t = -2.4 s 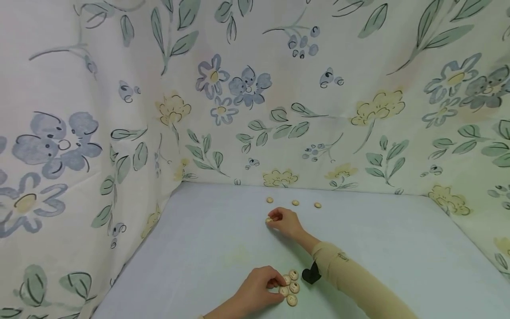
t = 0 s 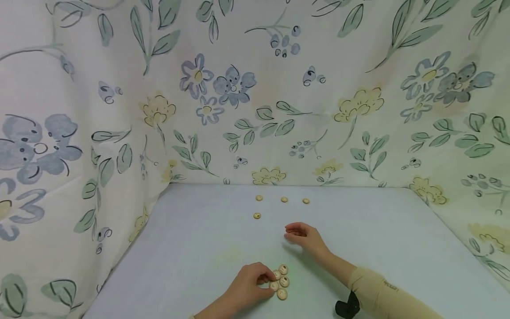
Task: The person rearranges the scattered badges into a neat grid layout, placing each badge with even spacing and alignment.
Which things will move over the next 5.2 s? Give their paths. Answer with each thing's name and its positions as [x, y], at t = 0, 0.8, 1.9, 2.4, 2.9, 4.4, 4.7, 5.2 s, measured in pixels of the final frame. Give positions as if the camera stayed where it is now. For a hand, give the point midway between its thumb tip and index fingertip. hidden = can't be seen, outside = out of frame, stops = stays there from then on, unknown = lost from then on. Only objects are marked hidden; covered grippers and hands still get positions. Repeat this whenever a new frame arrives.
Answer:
small round cream badge: [282, 294] [282, 294] [282, 294] [282, 294] [281, 295] [283, 284] [284, 268] [284, 243]
right hand: [286, 233] [289, 275] [284, 297] [283, 299] [282, 297] [284, 286] [284, 270] [285, 245]

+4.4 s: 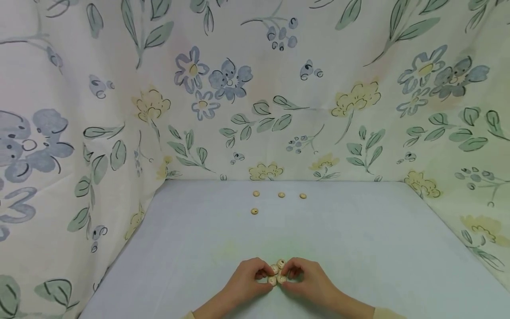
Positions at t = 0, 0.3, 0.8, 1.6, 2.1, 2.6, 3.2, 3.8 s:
small round cream badge: [281, 279] [282, 263] [281, 239] [284, 217] stops
right hand: [282, 281] [282, 265] [283, 241] [284, 218] [284, 215] [283, 214] [284, 215] [288, 224]

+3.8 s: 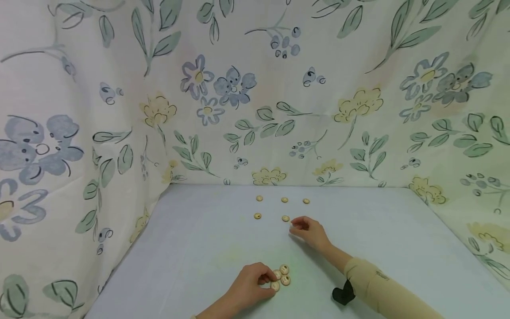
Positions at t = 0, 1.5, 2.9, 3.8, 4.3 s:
small round cream badge: [285, 280] [285, 278] [286, 278] [298, 250] [307, 236]
right hand: [291, 229] [285, 279] [285, 279] [298, 252] [307, 239]

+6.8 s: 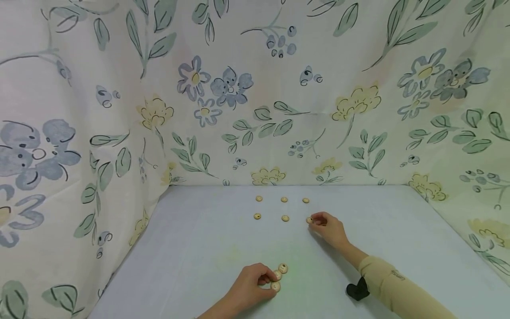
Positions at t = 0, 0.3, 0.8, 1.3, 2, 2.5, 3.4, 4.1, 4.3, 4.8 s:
small round cream badge: [283, 269] [283, 269] [283, 269] [283, 269] [283, 269] [283, 267] [282, 265] [270, 249] [265, 244] [256, 237]
right hand: [312, 223] [308, 229] [299, 241] [290, 254] [283, 269] [281, 270] [281, 268] [269, 251] [263, 247] [254, 239]

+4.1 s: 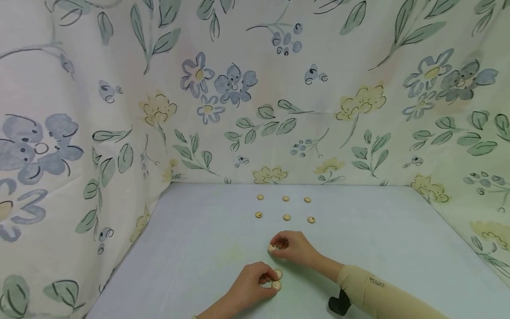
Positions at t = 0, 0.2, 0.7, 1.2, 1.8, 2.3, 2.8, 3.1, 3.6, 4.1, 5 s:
small round cream badge: [272, 248] [267, 243] [258, 235] stops
small round cream badge: [277, 285] [277, 285] [277, 285] [277, 285] [277, 285] [276, 285] [275, 286] [272, 286] [268, 286] stops
left hand: [278, 287] [278, 287] [277, 287] [277, 287] [277, 287] [277, 287] [275, 288] [273, 289] [268, 288] stops
right hand: [270, 250] [264, 245] [256, 237] [251, 238] [252, 238] [258, 240] [276, 246] [278, 254] [280, 271] [279, 275] [277, 277]

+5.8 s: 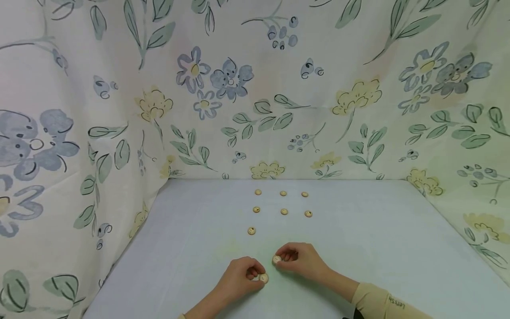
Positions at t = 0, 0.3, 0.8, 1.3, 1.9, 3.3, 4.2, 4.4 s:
small round cream badge: [277, 260] [279, 250] [284, 234] stops
right hand: [276, 262] [279, 253] [283, 237] [284, 234] [283, 234] [295, 254] [296, 281] [297, 282]

